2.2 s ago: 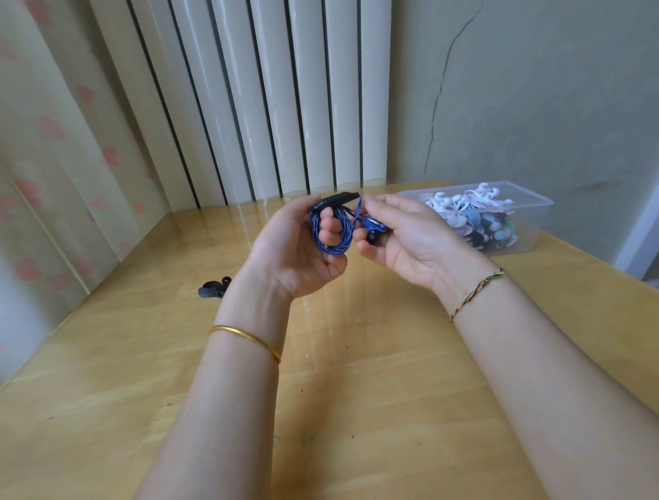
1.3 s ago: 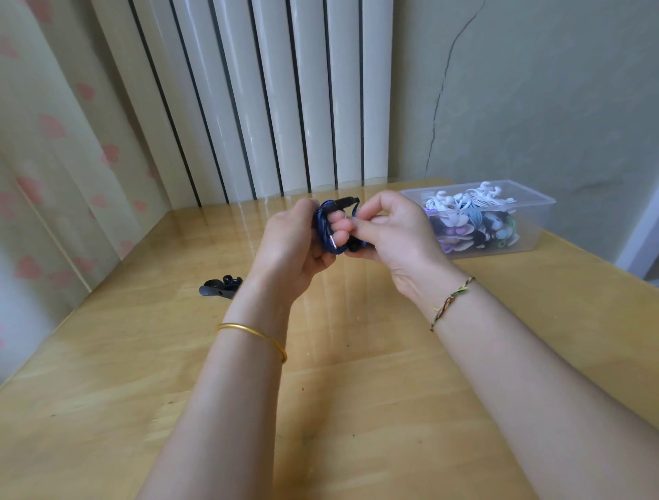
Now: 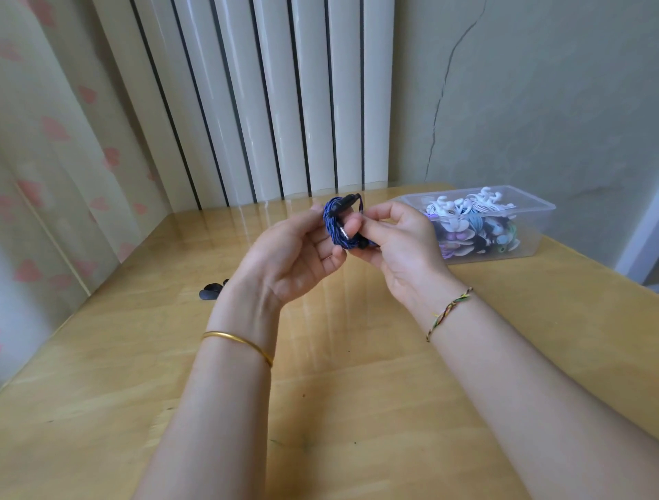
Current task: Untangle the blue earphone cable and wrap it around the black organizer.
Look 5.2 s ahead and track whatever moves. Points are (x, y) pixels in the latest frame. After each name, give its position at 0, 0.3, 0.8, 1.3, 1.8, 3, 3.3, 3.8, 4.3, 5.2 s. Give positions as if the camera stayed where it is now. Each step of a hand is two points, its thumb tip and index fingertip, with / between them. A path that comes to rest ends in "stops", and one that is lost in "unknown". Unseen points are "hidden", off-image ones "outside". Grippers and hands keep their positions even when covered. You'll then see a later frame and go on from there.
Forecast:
blue earphones: (342, 223) (327, 232) (335, 228) (330, 226) (318, 235) (338, 235) (338, 239) (326, 255) (308, 299) (365, 303)
black cable organizer: (213, 291) (213, 291) (213, 291) (213, 291) (213, 291) (213, 291) (213, 291) (213, 291) (242, 295) (294, 314)
left hand: (327, 205)/(349, 209) (302, 210)/(322, 220) (307, 197)/(331, 216) (328, 205)/(333, 212) (314, 217)/(325, 220) (328, 192)/(338, 222) (332, 215)/(325, 225) (312, 227)/(315, 243) (224, 295)/(231, 282) (288, 311)/(299, 290)
right hand: (347, 217)/(362, 218) (334, 229)/(345, 229) (340, 228)/(354, 223) (340, 218)/(352, 217) (329, 219)/(338, 219) (352, 216)/(359, 214) (344, 225)/(356, 226) (332, 249)/(331, 244) (313, 289)/(312, 286) (369, 297)/(371, 291)

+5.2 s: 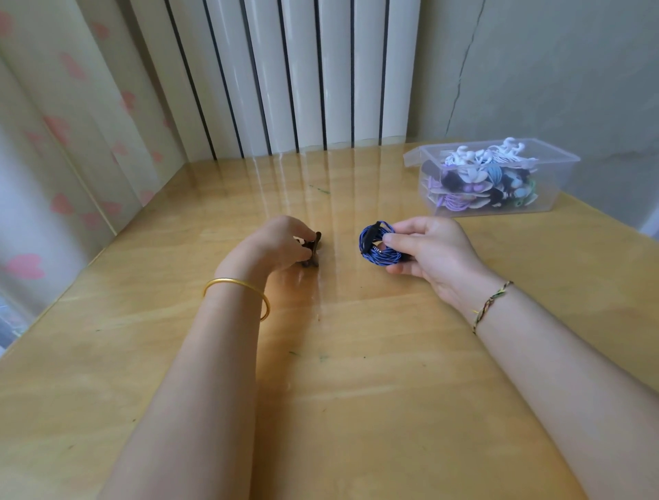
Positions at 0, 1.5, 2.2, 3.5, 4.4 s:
blue earphones: (379, 244) (394, 220) (394, 215) (394, 220) (385, 230)
black cable organizer: (311, 250) (366, 243) (374, 235) (386, 220) (380, 229)
left hand: (304, 251)/(315, 233) (376, 238)/(384, 228) (378, 232)/(387, 221) (376, 215)/(404, 203) (391, 202)/(395, 208)
right hand: (383, 238)/(385, 233) (400, 208)/(395, 200) (396, 205)/(396, 198) (402, 215)/(400, 197) (399, 221)/(396, 204)

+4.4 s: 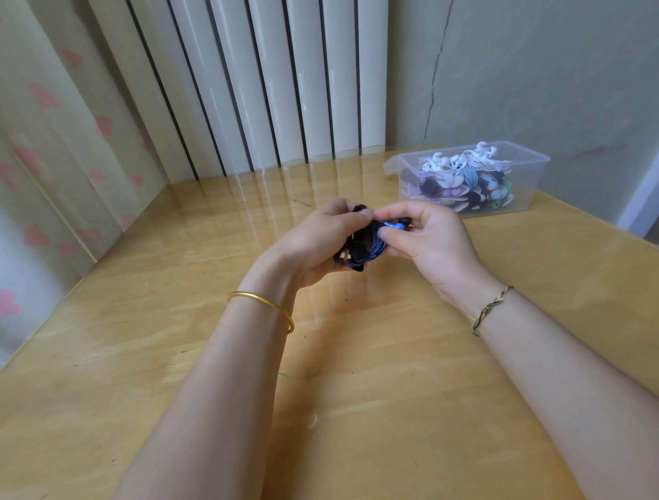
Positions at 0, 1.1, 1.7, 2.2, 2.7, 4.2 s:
blue earphones: (366, 241) (354, 233) (345, 223) (345, 222) (368, 220) (497, 118)
black cable organizer: (358, 241) (345, 233) (337, 223) (337, 222) (359, 224) (474, 138)
left hand: (368, 213)/(374, 218) (344, 204)/(365, 207) (325, 194)/(341, 196) (325, 194)/(336, 194) (347, 187)/(358, 186) (453, 126)/(457, 130)
right hand: (378, 231)/(373, 215) (382, 217)/(369, 218) (365, 222)/(361, 225) (368, 224)/(362, 227) (367, 233)/(375, 237) (500, 134)/(499, 125)

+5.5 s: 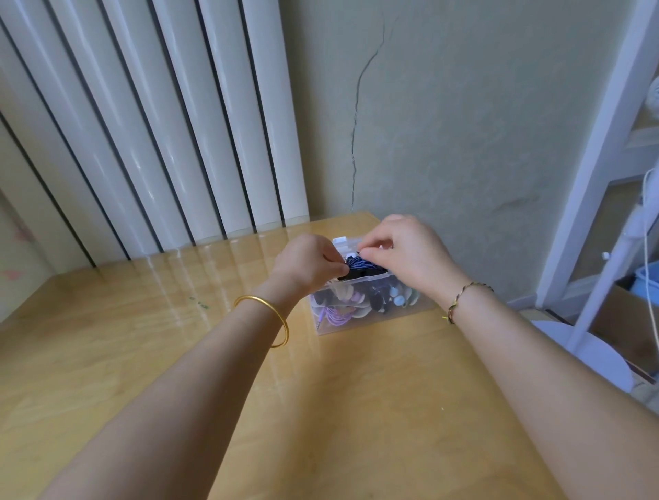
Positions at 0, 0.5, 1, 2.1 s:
clear plastic box with hinged lid: (371, 292) (368, 287) (369, 275) (370, 279)
left hand: (345, 265)/(342, 267) (301, 251)/(305, 265) (288, 233)/(297, 221) (331, 247)/(319, 233)
right hand: (365, 246)/(359, 249) (392, 229)/(376, 230) (449, 216)/(452, 221) (384, 272)/(379, 248)

